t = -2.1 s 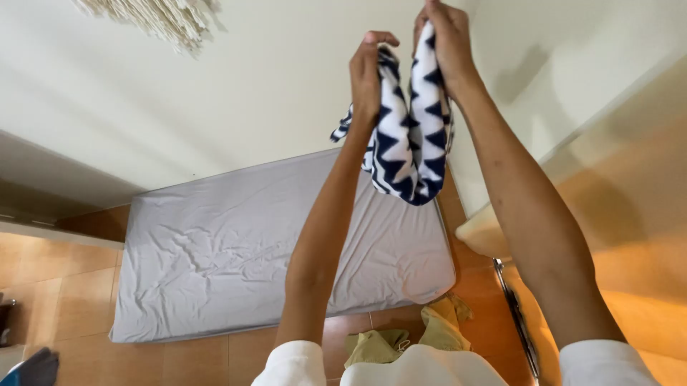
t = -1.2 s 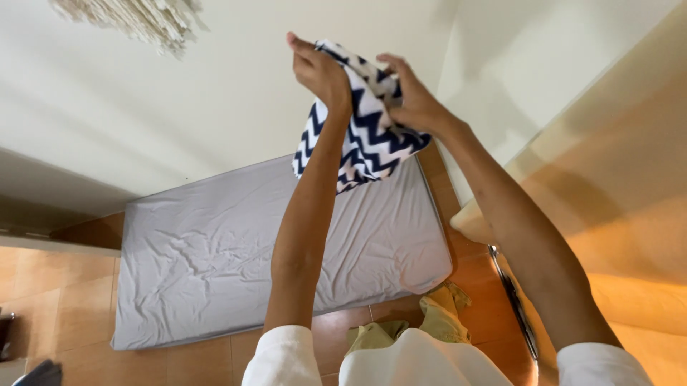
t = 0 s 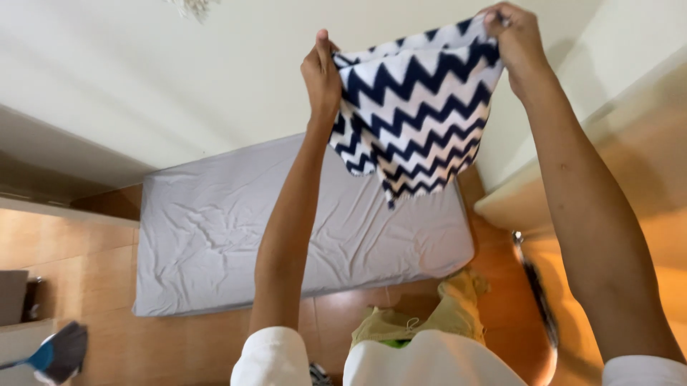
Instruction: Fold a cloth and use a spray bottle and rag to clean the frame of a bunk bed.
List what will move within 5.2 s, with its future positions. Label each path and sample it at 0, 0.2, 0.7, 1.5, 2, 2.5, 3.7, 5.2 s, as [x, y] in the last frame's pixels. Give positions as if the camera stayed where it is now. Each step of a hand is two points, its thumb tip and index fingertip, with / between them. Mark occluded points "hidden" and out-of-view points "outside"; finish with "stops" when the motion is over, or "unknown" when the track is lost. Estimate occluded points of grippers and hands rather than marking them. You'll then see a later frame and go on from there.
navy and white zigzag cloth: [416, 109] [411, 112] [393, 124] [321, 130] [346, 160] [313, 161] [234, 206] [230, 225]
left hand: [320, 34]/[338, 61] [311, 49]/[337, 49] [298, 31]/[320, 62] [189, 72]/[230, 85] [255, 160]/[248, 106] [206, 146]/[210, 127] [139, 209]/[144, 185] [175, 212]/[182, 208]
right hand: [477, 21]/[470, 25] [479, 31]/[476, 33] [433, 41]/[432, 24] [315, 95]/[315, 60] [322, 112]/[323, 96] [283, 132]/[284, 121] [168, 191]/[184, 192] [182, 213]/[200, 208]

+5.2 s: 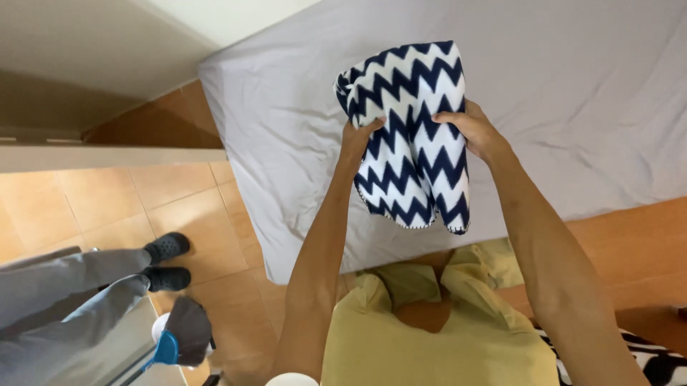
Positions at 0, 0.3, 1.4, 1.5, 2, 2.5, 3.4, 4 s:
navy and white zigzag cloth: [409, 134] [393, 139] [319, 124] stops
left hand: [384, 120]/[373, 112] [367, 138]/[352, 123] [344, 79]/[322, 61] [390, 71]/[371, 40] outside outside unknown
right hand: [434, 120]/[441, 102] [404, 129]/[411, 111] [403, 63]/[430, 35] [471, 66]/[506, 38] outside outside unknown

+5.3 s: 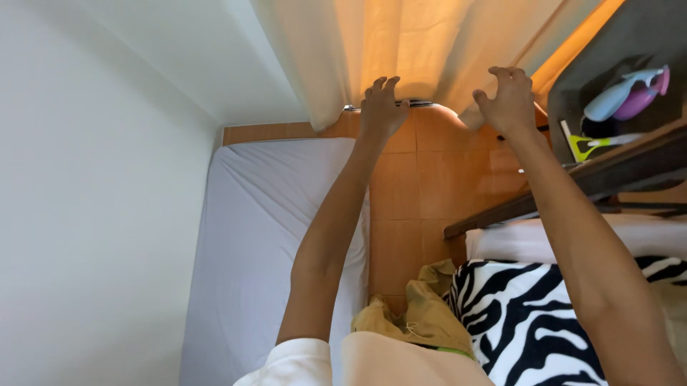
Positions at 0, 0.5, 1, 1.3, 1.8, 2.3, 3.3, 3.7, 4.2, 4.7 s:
left hand: [405, 104]/[396, 77] [424, 67]/[418, 46] [427, 19]/outside [464, 3]/outside outside [584, 10]/outside [632, 49]/[637, 46] [609, 89]/[612, 90] [588, 106]/[588, 96] [629, 95]/[618, 90]
right hand: [476, 93]/[494, 68] [488, 57]/[503, 33] [493, 20]/[510, 4] [513, 17]/[534, 3] [575, 26]/[595, 16] [613, 48]/[631, 49] [652, 102]/[668, 103] [622, 119]/[637, 120] [583, 129]/[610, 126] [584, 136]/[596, 129]

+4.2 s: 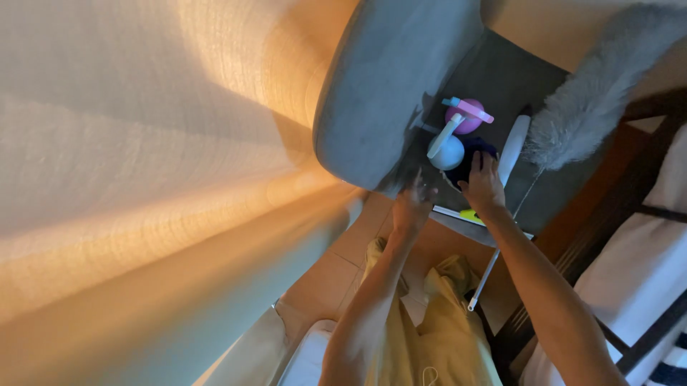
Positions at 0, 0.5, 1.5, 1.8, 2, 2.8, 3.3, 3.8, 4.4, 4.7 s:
light blue spray bottle: [445, 148] [449, 142] [503, 176] [546, 190] [534, 195] [420, 251] [404, 262] [408, 264] stops
black rag with pale edging: [470, 159] [463, 170] [571, 160] [633, 161] [617, 149] [474, 159] [452, 180] [460, 185] [467, 195] [460, 209]
left hand: [436, 190]/[421, 167] [456, 138]/[436, 129] [518, 179]/[528, 140] [567, 180]/[591, 143] [555, 183]/[565, 137] [444, 231]/[447, 209] [423, 239]/[428, 214] [424, 241]/[427, 215] [428, 241]/[433, 215] [437, 242]/[445, 215]
right hand: [458, 183]/[476, 152] [467, 184]/[466, 162] [583, 164]/[587, 157] [678, 180]/[656, 153] outside/[641, 125] [558, 134]/[487, 123] [523, 169]/[459, 151] [529, 178]/[470, 155] [535, 188]/[475, 165] [521, 192]/[467, 183]

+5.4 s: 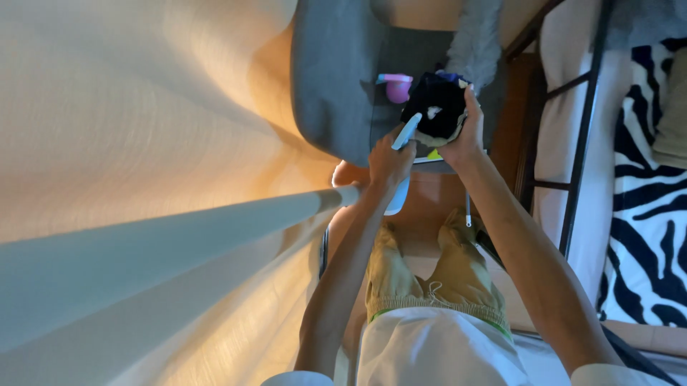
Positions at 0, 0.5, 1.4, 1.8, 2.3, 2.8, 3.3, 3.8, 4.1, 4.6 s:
light blue spray bottle: [401, 166] [407, 194] [494, 362] outside outside outside outside outside outside outside
black rag with pale edging: [436, 107] [487, 159] outside outside outside outside outside outside outside hidden
left hand: [411, 141]/[409, 123] [429, 171]/[431, 164] [529, 371]/[535, 361] outside outside outside outside outside outside outside
right hand: [473, 86]/[438, 86] [540, 158]/[503, 131] outside outside outside outside outside outside outside unknown

